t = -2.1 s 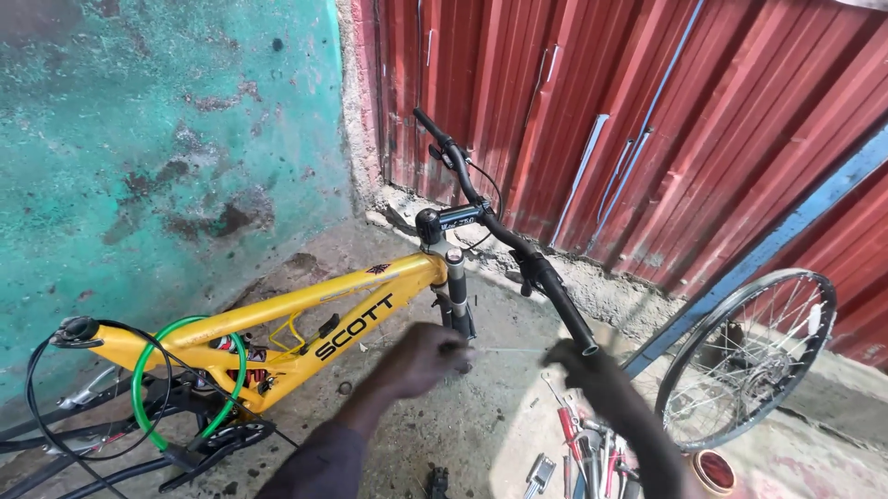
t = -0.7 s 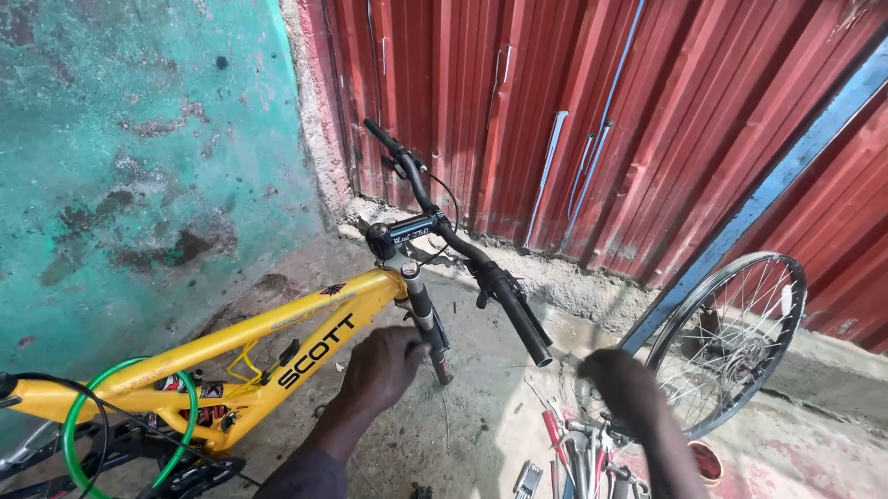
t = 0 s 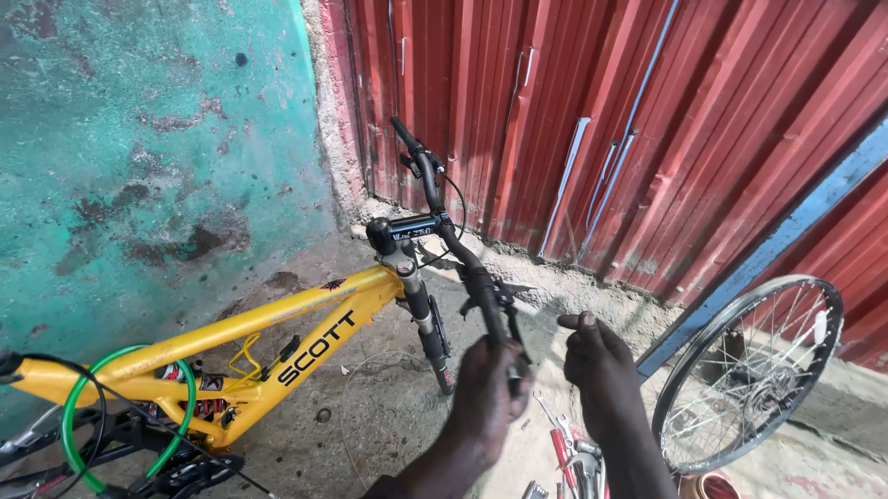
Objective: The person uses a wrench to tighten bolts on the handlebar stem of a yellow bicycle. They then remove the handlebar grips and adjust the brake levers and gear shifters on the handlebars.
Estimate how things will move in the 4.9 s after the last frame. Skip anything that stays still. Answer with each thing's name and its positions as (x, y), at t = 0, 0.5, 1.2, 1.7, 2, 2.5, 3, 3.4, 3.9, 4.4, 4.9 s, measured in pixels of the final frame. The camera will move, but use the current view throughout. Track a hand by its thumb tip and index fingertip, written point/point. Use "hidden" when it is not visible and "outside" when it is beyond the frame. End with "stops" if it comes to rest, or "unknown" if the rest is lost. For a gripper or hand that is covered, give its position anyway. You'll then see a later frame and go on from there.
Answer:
black bicycle handlebar with stem and levers: (445, 226) (403, 200) (423, 208) (434, 216) (422, 194) stops
thin steel cable: (544, 313) (515, 289) (467, 250) (530, 269) (553, 270) (524, 270) (511, 268) stops
left hand: (516, 342)/(518, 352) (377, 268)/(399, 272) (489, 317)/(489, 270) (497, 285)/(483, 220) (473, 245)/(464, 188) (473, 247)/(470, 188) stops
right hand: (592, 317)/(562, 321) (552, 341)/(547, 349) (469, 332)/(476, 300) (555, 297)/(541, 275) (580, 300)/(578, 286) (549, 301)/(553, 292) (531, 300)/(534, 295) (524, 300)/(526, 290) stops

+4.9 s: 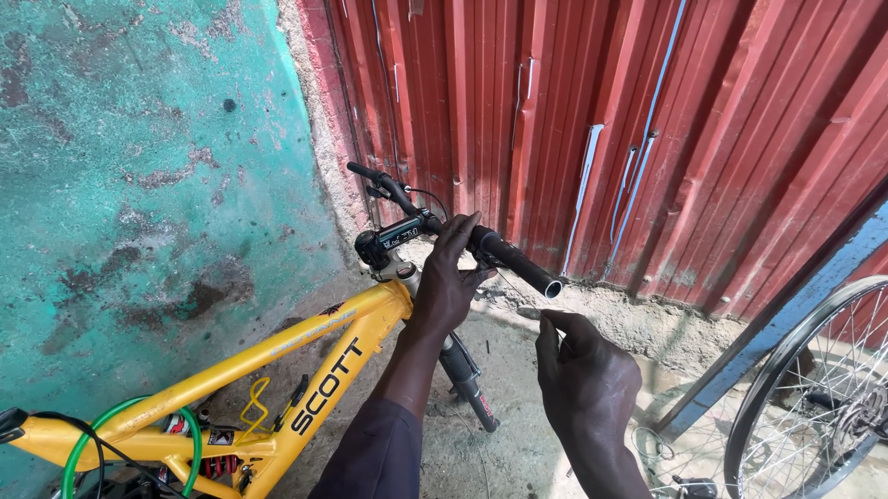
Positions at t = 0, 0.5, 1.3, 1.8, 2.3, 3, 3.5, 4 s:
black bicycle handlebar with stem and levers: (429, 222) (430, 223) (436, 226) (444, 244) (439, 244) (446, 250) (444, 259) (450, 262)
thin steel cable: (523, 295) (527, 295) (516, 292) (496, 449) hidden hidden hidden hidden
left hand: (490, 277)/(479, 212) (489, 279)/(478, 214) (504, 288)/(492, 222) (477, 312)/(499, 265) (457, 283)/(463, 280) (448, 295)/(454, 350) (455, 328)/(452, 333) (450, 335)/(460, 363)
right hand: (549, 329)/(551, 320) (556, 321)/(558, 310) (537, 314)/(538, 306) (508, 339)/(490, 339) (447, 379)/(435, 373) (451, 375)/(444, 373) (446, 375)/(438, 370) (435, 380)/(432, 368)

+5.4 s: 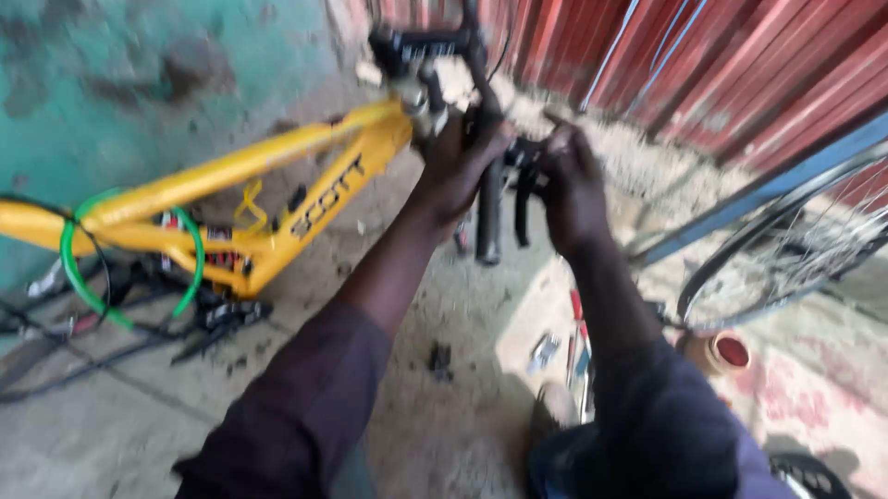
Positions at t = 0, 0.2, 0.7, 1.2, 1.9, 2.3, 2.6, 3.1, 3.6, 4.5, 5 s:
black bicycle handlebar with stem and levers: (472, 49) (477, 92) (460, 121) (427, 20) (478, 14) (486, 21) (489, 26) (491, 23) (502, 14) (499, 28) (490, 29)
folding hex key multi-tool: (542, 351) (542, 351) (542, 351) (564, 294) (626, 129) (619, 86) (609, 84) (605, 103) (643, 165) (626, 86) (589, 89)
left hand: (509, 125)/(496, 123) (492, 135)/(498, 126) (460, 140)/(477, 131) (441, 110)/(451, 113) (537, 143)/(531, 37) (569, 170)/(543, 148) (552, 150)/(545, 152) (559, 142)/(548, 149) (554, 134)/(553, 145) (515, 132)/(491, 107) (515, 127)/(488, 107)
right hand: (552, 133)/(548, 120) (533, 202)/(522, 208) (567, 323)/(573, 328) (507, 333)/(520, 329) (667, 125)/(625, 126) (615, 120)/(590, 110) (573, 139)/(571, 92) (582, 138)/(565, 131) (581, 157)/(570, 158) (580, 121)/(570, 157) (574, 124)/(564, 161)

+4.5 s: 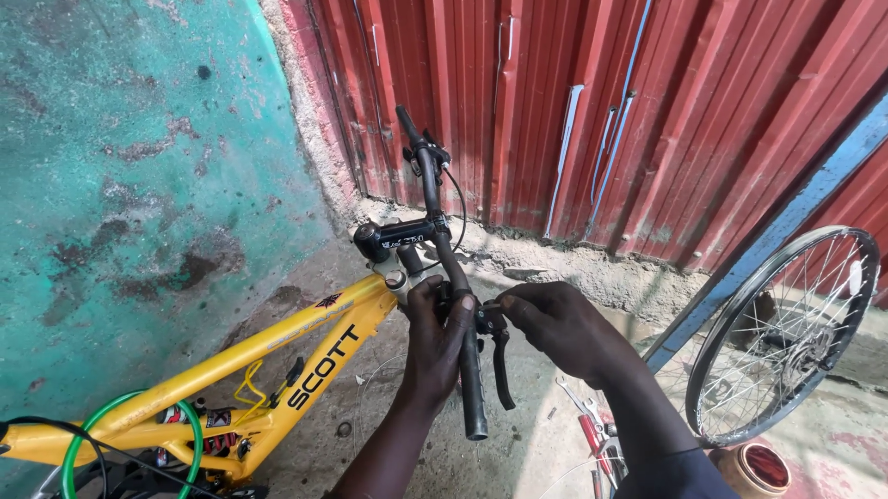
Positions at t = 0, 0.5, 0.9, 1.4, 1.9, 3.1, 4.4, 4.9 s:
black bicycle handlebar with stem and levers: (438, 227) (431, 229) (432, 230) (432, 228) (424, 224) (434, 227) (425, 238) (422, 235)
folding hex key multi-tool: (511, 308) (497, 309) (498, 311) (528, 297) (504, 375) (507, 307) (538, 343) (513, 310)
left hand: (464, 302)/(443, 281) (463, 300)/(440, 282) (464, 298)/(441, 281) (465, 294)/(449, 276) (464, 280)/(450, 261) (458, 279)/(475, 277) (461, 283)/(474, 293) (462, 279)/(478, 288)
right hand: (507, 300)/(506, 327) (503, 302)/(503, 330) (504, 303)/(501, 332) (509, 297)/(516, 311) (489, 436)/(486, 364) (505, 281)/(510, 319) (483, 295)/(503, 335) (503, 323)/(490, 317)

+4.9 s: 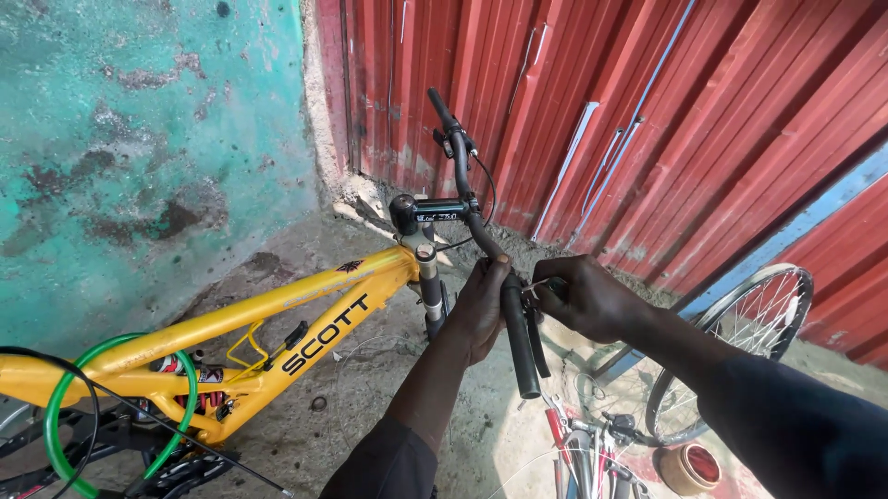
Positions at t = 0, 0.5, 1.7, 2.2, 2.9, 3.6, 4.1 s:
black bicycle handlebar with stem and levers: (469, 209) (473, 208) (480, 213) stops
folding hex key multi-tool: (551, 288) (557, 279) (594, 248) (592, 253) (573, 260) (583, 277) (593, 278)
left hand: (506, 255)/(512, 267) (506, 253)/(512, 265) (512, 260)/(516, 268) (511, 260)/(521, 264) (511, 262)/(529, 282) (507, 268)/(526, 289) (509, 260)/(529, 281)
right hand: (539, 299)/(525, 293) (546, 312)/(542, 265) (629, 235)/(608, 235) (587, 245)/(577, 222) (538, 257)/(557, 234) (603, 241)/(592, 249) (601, 246)/(595, 262)

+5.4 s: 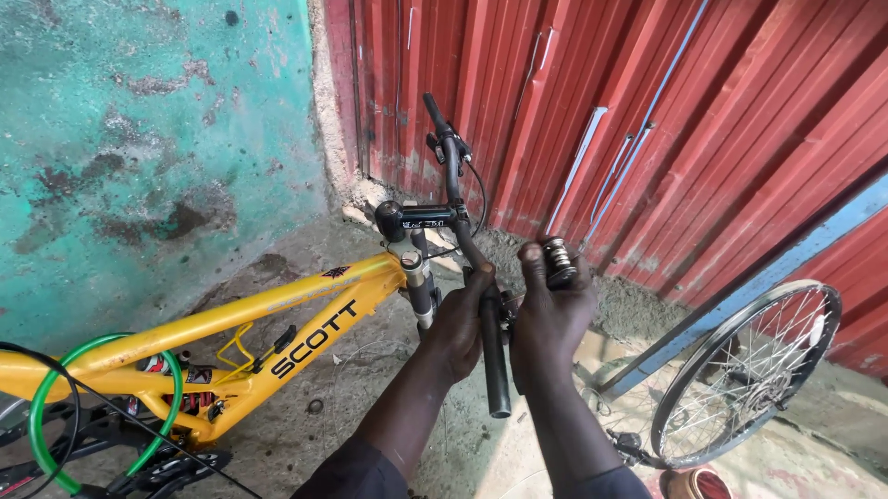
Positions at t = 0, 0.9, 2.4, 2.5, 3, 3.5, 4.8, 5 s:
folding hex key multi-tool: (558, 265) (571, 279) (565, 289) (559, 284) (563, 285) (558, 277) stops
left hand: (492, 262)/(499, 294) (506, 269)/(517, 294) (494, 264)/(508, 288) (490, 264)/(504, 287) (500, 263)/(517, 287) (496, 264)/(511, 289) (491, 269)/(499, 279) (491, 268)/(499, 278)
right hand: (531, 248)/(539, 248) (598, 239)/(577, 254) (660, 277)/(579, 237) (636, 270)/(580, 249) (643, 256)/(579, 268) (563, 239)/(577, 255) (611, 263)/(572, 247) (622, 252)/(573, 253)

